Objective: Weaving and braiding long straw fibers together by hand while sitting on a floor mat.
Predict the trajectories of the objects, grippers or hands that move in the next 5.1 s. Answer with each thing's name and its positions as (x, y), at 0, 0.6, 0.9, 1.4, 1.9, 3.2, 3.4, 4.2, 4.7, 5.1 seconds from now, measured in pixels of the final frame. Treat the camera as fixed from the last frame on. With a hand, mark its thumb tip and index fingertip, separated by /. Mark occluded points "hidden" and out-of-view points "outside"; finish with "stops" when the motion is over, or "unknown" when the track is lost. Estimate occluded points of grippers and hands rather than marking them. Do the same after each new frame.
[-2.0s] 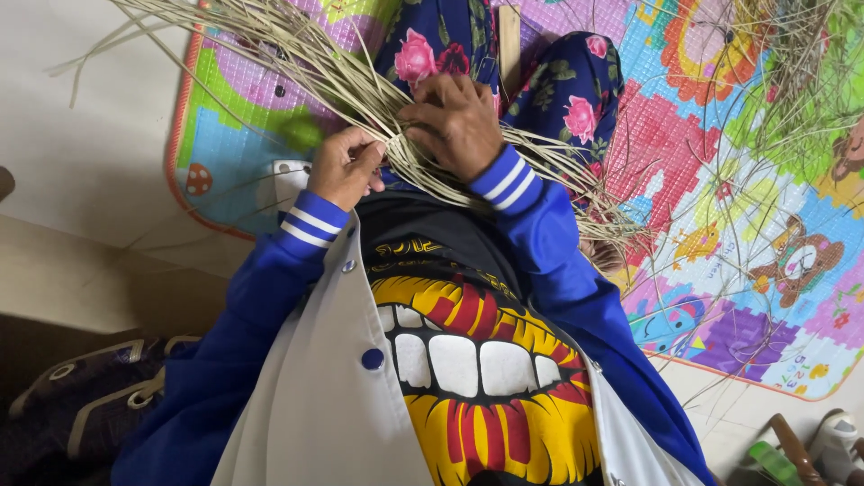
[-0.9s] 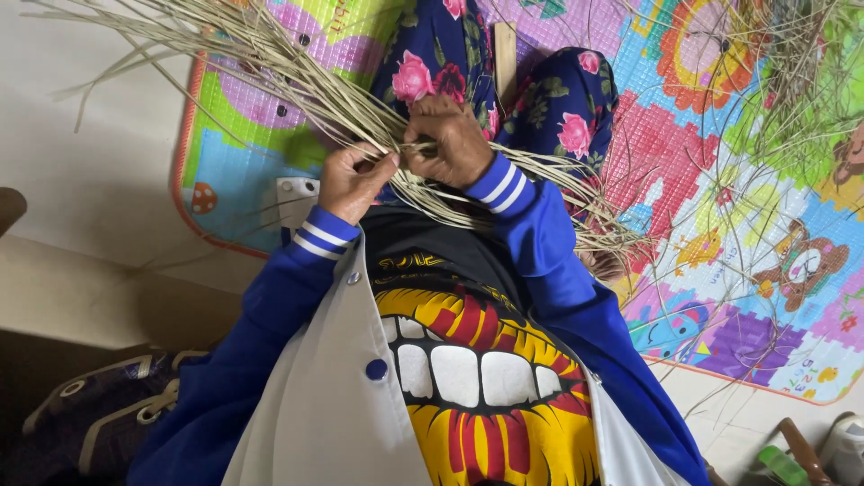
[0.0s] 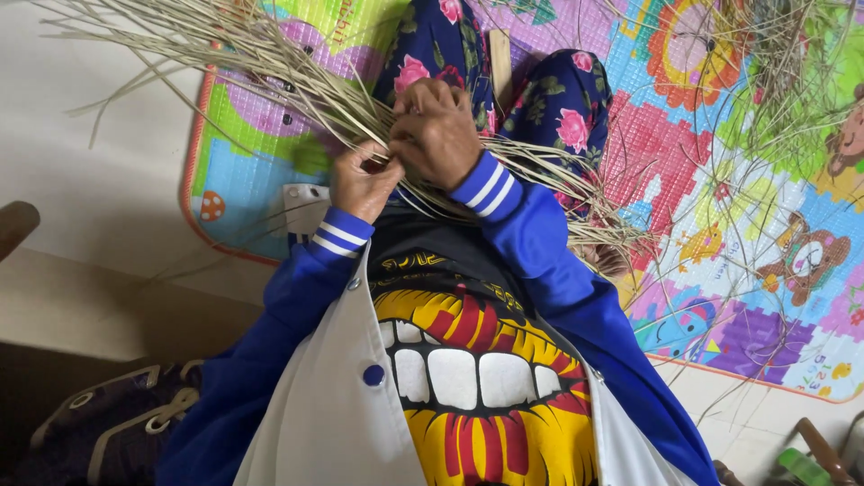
right hand: (391, 144)/(402, 142) (405, 170)/(407, 167) (427, 167)/(414, 164) (414, 198)/(409, 145) (413, 170)/(410, 160) (400, 182)/(409, 183) (433, 175)/(435, 179) (407, 143)/(415, 148) (409, 153)/(431, 155) (420, 167)/(415, 164)

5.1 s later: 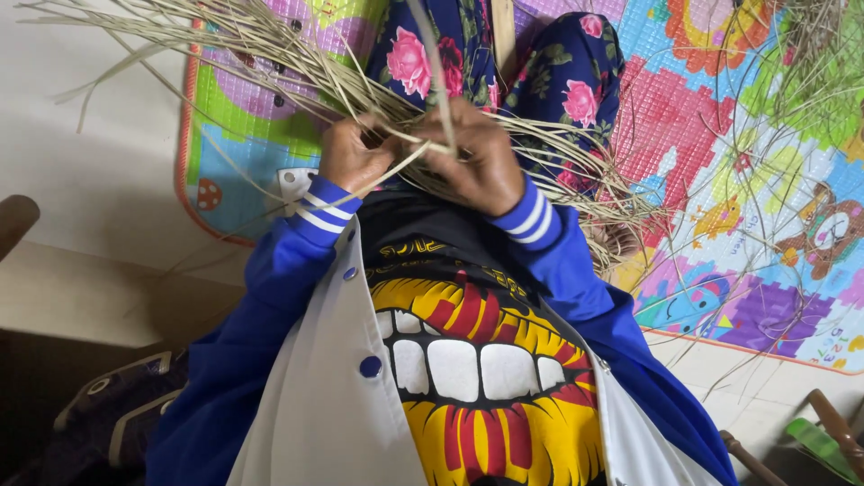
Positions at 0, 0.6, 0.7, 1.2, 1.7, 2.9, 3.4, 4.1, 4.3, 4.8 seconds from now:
partly woven straw bundle: (414, 149) (418, 148) (418, 142) (429, 135) (428, 139) (419, 126) (421, 135) (417, 126) (419, 133) (412, 140)
left hand: (402, 135)/(400, 135) (410, 141)/(403, 140) (413, 137)/(405, 143) (403, 136)/(396, 136) (409, 127)/(398, 137) (409, 120)/(395, 115) outside (379, 128)/(380, 139) (379, 134)/(381, 140) (384, 143)/(388, 140)
right hand: (418, 146)/(413, 142) (414, 136)/(438, 141) (408, 125)/(431, 129) (438, 137)/(446, 125) (430, 144)/(445, 148) (402, 179)/(426, 146) (433, 174)/(437, 168) (430, 149)/(436, 159) (429, 152)/(438, 167) (403, 121)/(402, 99)

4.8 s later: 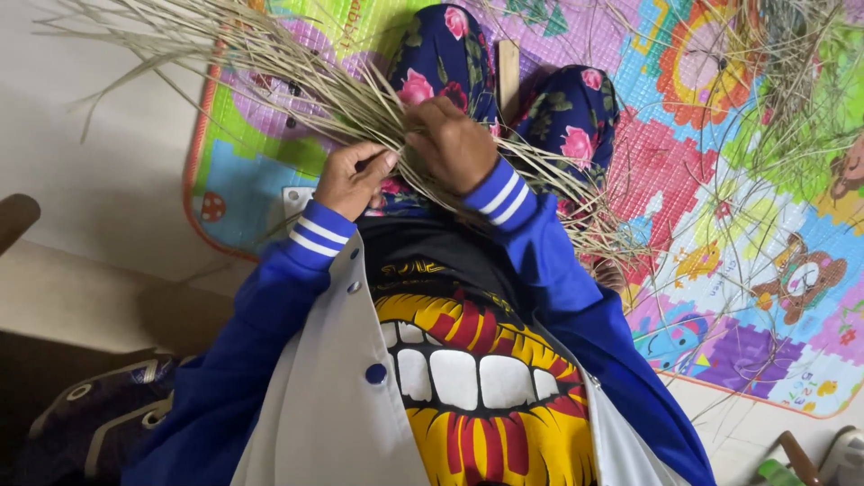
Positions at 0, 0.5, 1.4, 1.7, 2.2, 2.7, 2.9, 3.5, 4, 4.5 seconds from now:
right hand: (410, 139)/(411, 118) (404, 148)/(412, 142) (408, 143)/(411, 138) (406, 136)/(408, 139) (415, 130)/(407, 102) (376, 148)/(380, 139) (393, 157)/(401, 151) (417, 174)/(422, 166) (412, 175)/(416, 171) (389, 138)/(393, 135)

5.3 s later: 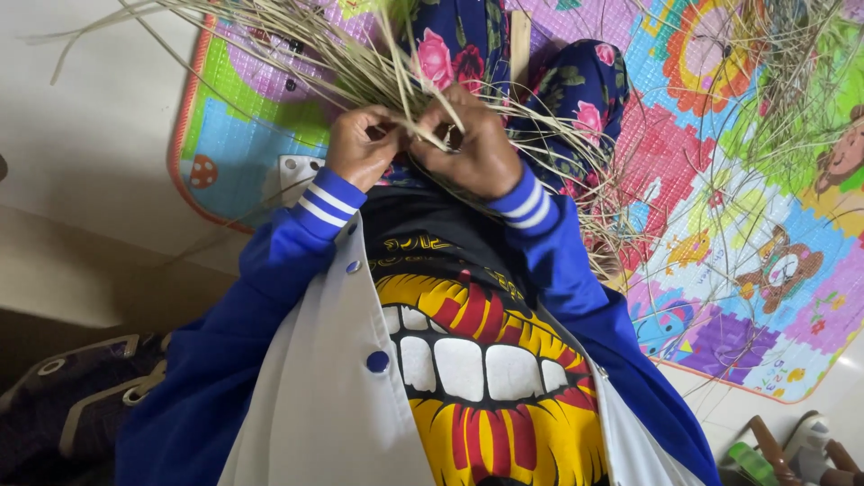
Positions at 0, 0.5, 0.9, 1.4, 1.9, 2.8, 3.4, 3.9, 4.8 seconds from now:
partly woven straw bundle: (421, 130) (426, 127) (423, 122) (425, 126) (428, 124) (430, 119) (434, 114) (426, 121) (416, 131)
left hand: (407, 132)/(404, 129) (411, 128)/(408, 127) (412, 127)/(409, 127) (414, 122)/(404, 123) (411, 122)/(403, 125) (412, 121)/(405, 124) (422, 116)/(417, 114) (414, 111)/(407, 117) (304, 15)/(303, 20)
right hand: (418, 143)/(421, 137) (428, 158)/(432, 151) (422, 140)/(421, 140) (438, 120)/(447, 112) (429, 132)/(439, 133) (427, 140)/(436, 134) (423, 142)/(430, 142) (526, 140)/(632, 86) (410, 165)/(420, 158)

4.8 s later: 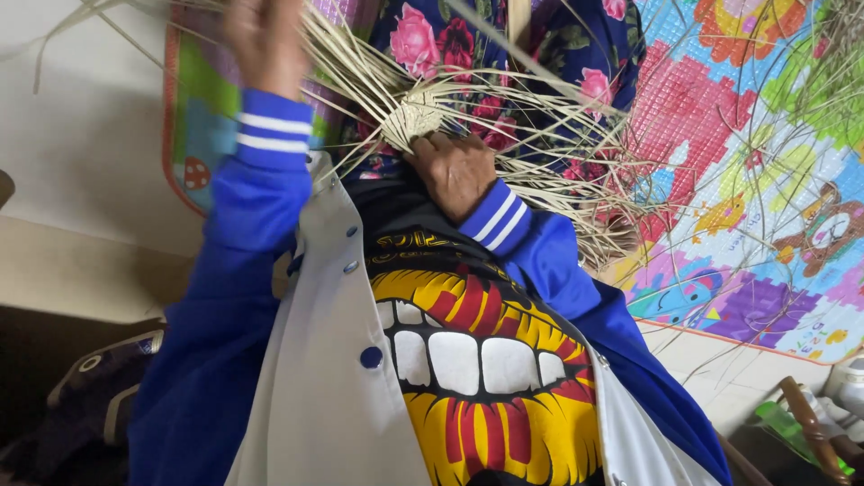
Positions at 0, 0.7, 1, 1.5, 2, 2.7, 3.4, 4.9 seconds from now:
partly woven straw bundle: (414, 117) (413, 122) (419, 120) (431, 97) (433, 97) (439, 107) (425, 111) (424, 103)
left hand: (285, 4)/(287, 9) (380, 152)/(377, 130) (392, 133)/(384, 121) (414, 121)/(412, 110) (424, 105)/(420, 103) (408, 108)/(402, 113) (413, 114)/(408, 110) (411, 107)/(404, 76)
right hand: (410, 154)/(421, 145) (408, 157)/(421, 159) (408, 158)/(419, 159) (419, 146)/(422, 138) (535, 254)/(543, 253) (459, 83)/(461, 79) (429, 86)/(434, 83) (401, 63)/(414, 63)

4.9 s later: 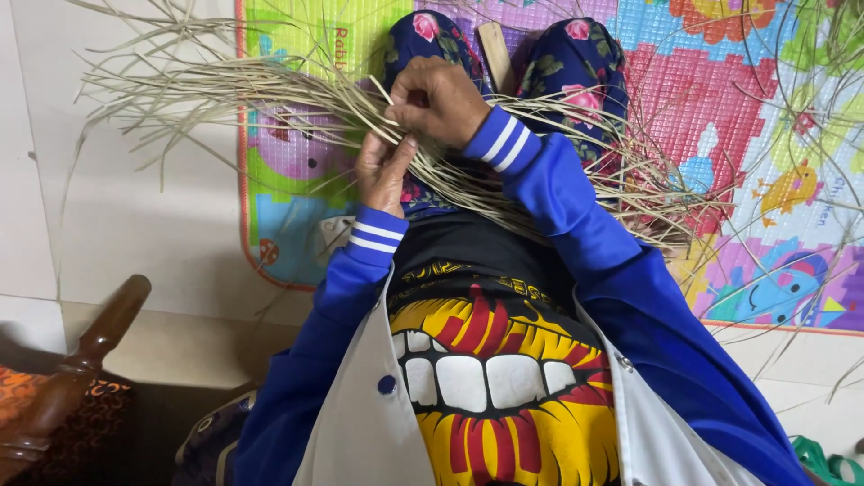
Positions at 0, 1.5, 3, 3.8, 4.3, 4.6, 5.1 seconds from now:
partly woven straw bundle: (421, 139) (422, 146) (404, 143) (402, 148) (420, 165) (406, 163) (418, 170)
left hand: (413, 145)/(402, 123) (419, 151)/(410, 133) (387, 132)/(381, 127) (367, 134)/(364, 131) (173, 262)/(165, 267) (356, 165)/(357, 173) (396, 173)/(393, 171)
right hand: (392, 113)/(402, 110) (404, 132)/(405, 126) (408, 138)/(405, 134) (416, 149)/(414, 137) (418, 149)/(419, 145) (409, 150)/(402, 146) (413, 158)/(408, 137)

